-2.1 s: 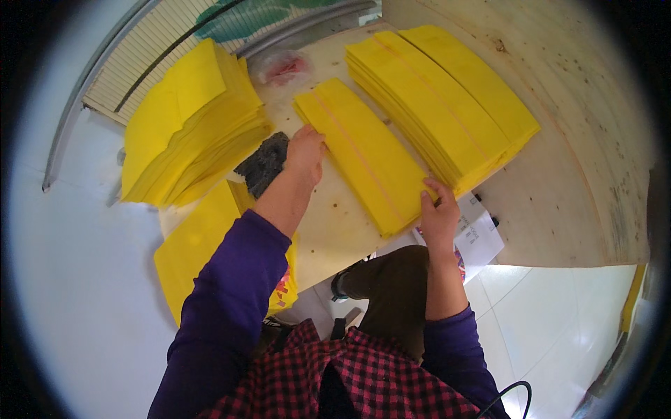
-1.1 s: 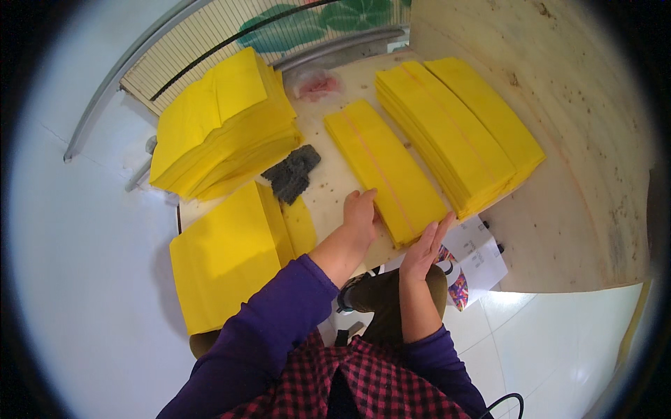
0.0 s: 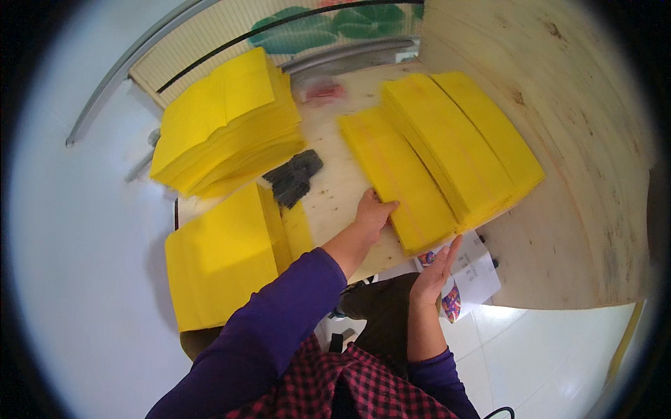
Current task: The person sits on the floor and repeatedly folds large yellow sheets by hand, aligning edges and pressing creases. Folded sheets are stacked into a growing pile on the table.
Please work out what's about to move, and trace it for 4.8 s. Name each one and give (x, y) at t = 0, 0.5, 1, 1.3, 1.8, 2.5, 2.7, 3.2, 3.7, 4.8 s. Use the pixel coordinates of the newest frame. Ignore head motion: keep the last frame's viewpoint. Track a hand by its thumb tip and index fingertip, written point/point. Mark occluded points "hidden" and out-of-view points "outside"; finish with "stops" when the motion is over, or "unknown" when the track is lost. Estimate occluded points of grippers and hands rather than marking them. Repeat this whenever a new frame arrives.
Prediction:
left hand: (398, 201)/(393, 187) (364, 255)/(361, 230) (162, 315)/(163, 307) (172, 317)/(172, 311) (186, 285)/(185, 281) (182, 250)/(183, 244) (180, 270)/(182, 265) (184, 279)/(185, 274) (185, 281)/(186, 274) (183, 286)/(185, 281)
right hand: (445, 248)/(459, 236) (434, 261)/(440, 241) (345, 277)/(335, 262) (300, 276)/(296, 268) (261, 258)/(262, 250) (272, 226)/(276, 213) (273, 246)/(275, 233) (274, 249)/(274, 237) (272, 251)/(273, 238) (267, 248)/(270, 236)

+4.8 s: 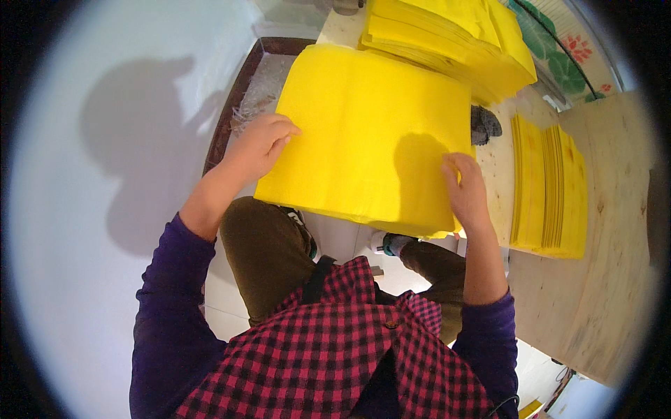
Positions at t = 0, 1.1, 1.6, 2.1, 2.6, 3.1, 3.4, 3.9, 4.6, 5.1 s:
left hand: (287, 136)/(295, 130) (266, 163)/(271, 157) (266, 164)/(269, 158) stops
right hand: (444, 166)/(447, 156) (471, 214)/(471, 202) (471, 205)/(472, 197) (462, 195)/(465, 187) (462, 196)/(464, 190) (453, 202)/(456, 189) (450, 201)/(451, 191) (451, 199)/(452, 196) (475, 209)/(476, 200) (462, 231)/(462, 222)

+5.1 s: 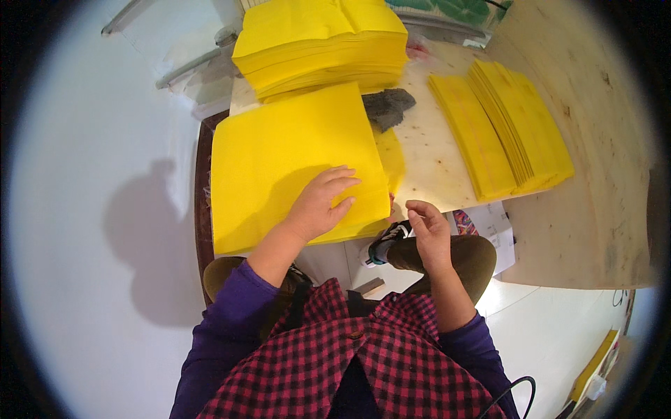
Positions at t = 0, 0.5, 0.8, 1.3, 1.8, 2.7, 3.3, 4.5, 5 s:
left hand: (350, 200)/(356, 182) (353, 211)/(358, 185) (355, 212)/(359, 184) (356, 213)/(360, 185) (359, 215)/(360, 185) (349, 198)/(358, 182) (351, 198)/(358, 183) (355, 201)/(356, 185) (352, 195)/(348, 192)
right hand: (409, 213)/(408, 205) (377, 210)/(391, 182) (378, 210)/(390, 181) (382, 212)/(390, 179) (380, 201)/(389, 169) (401, 139)/(403, 139) (397, 108)/(402, 119) (372, 179)/(374, 173) (381, 198)/(382, 189)

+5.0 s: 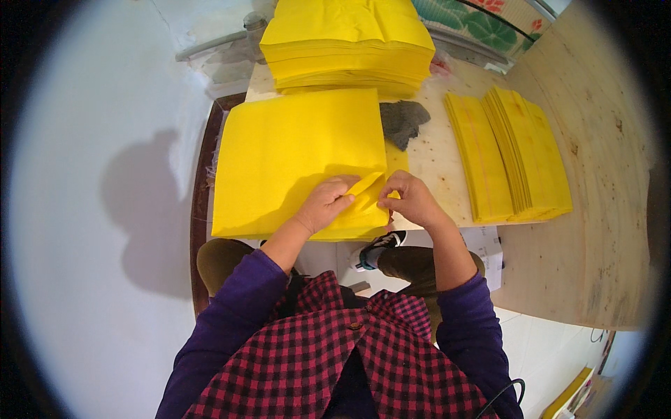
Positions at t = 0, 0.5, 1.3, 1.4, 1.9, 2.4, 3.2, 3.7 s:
left hand: (355, 198)/(351, 194) (359, 212)/(358, 190) (354, 199)/(355, 191) (354, 197)/(353, 192) (352, 198)/(345, 198) (359, 211)/(359, 191) (353, 197)/(358, 186) (358, 205)/(359, 191)
right hand: (383, 205)/(385, 197) (376, 187)/(379, 186) (381, 179)/(383, 176) (385, 193)/(387, 186) (382, 203)/(385, 200) (372, 183)/(375, 181) (382, 205)/(385, 201) (378, 189)/(381, 187)

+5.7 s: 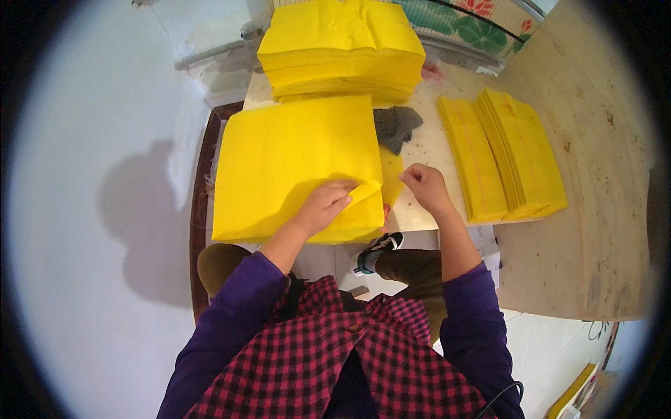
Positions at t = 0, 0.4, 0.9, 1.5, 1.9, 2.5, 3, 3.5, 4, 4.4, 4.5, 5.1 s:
bunch of large yellow sheets: (297, 168) (296, 166) (296, 167) (295, 167) (293, 167) (291, 160) (288, 158) (284, 158) (289, 164) stops
left hand: (352, 198)/(355, 194) (349, 200)/(355, 193) (350, 199)/(353, 194) (352, 203)/(357, 192) (350, 201)/(356, 192) (291, 215)/(298, 191) (220, 214)/(223, 199) (211, 194)/(213, 185) (214, 186)/(219, 182) (219, 181)/(225, 180) (217, 179)/(221, 175) (222, 181)/(213, 167)
right hand: (400, 182)/(403, 181) (393, 144)/(399, 145) (393, 190)/(392, 186) (374, 198)/(376, 195) (375, 193)/(372, 163) (377, 185)/(374, 179) (380, 181)/(378, 176) (382, 175)/(383, 171) (377, 177)/(376, 166) (377, 168)/(383, 152) (378, 171)/(387, 152) (374, 170)/(389, 154)

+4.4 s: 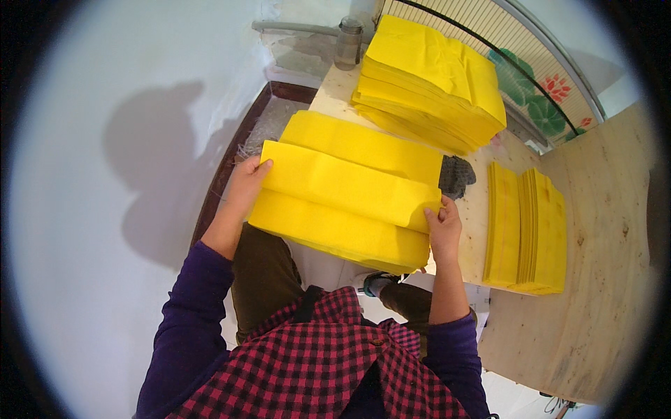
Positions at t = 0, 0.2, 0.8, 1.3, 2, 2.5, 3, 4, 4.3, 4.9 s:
left hand: (270, 163)/(275, 164) (269, 160)/(273, 157) (274, 165)/(268, 145) (270, 170)/(267, 148) (266, 174)/(262, 152) (266, 181)/(263, 157) (266, 181)/(262, 157) (341, 217)/(340, 187) (322, 204)/(308, 171) unknown
right hand: (428, 210)/(436, 196) (429, 212)/(440, 198) (428, 212)/(441, 200) (414, 222)/(434, 203) (362, 233)/(383, 198) (351, 245)/(375, 210) (340, 240)/(367, 203) (349, 234)/(379, 203) (381, 238)/(414, 214) (312, 221)/(340, 188)

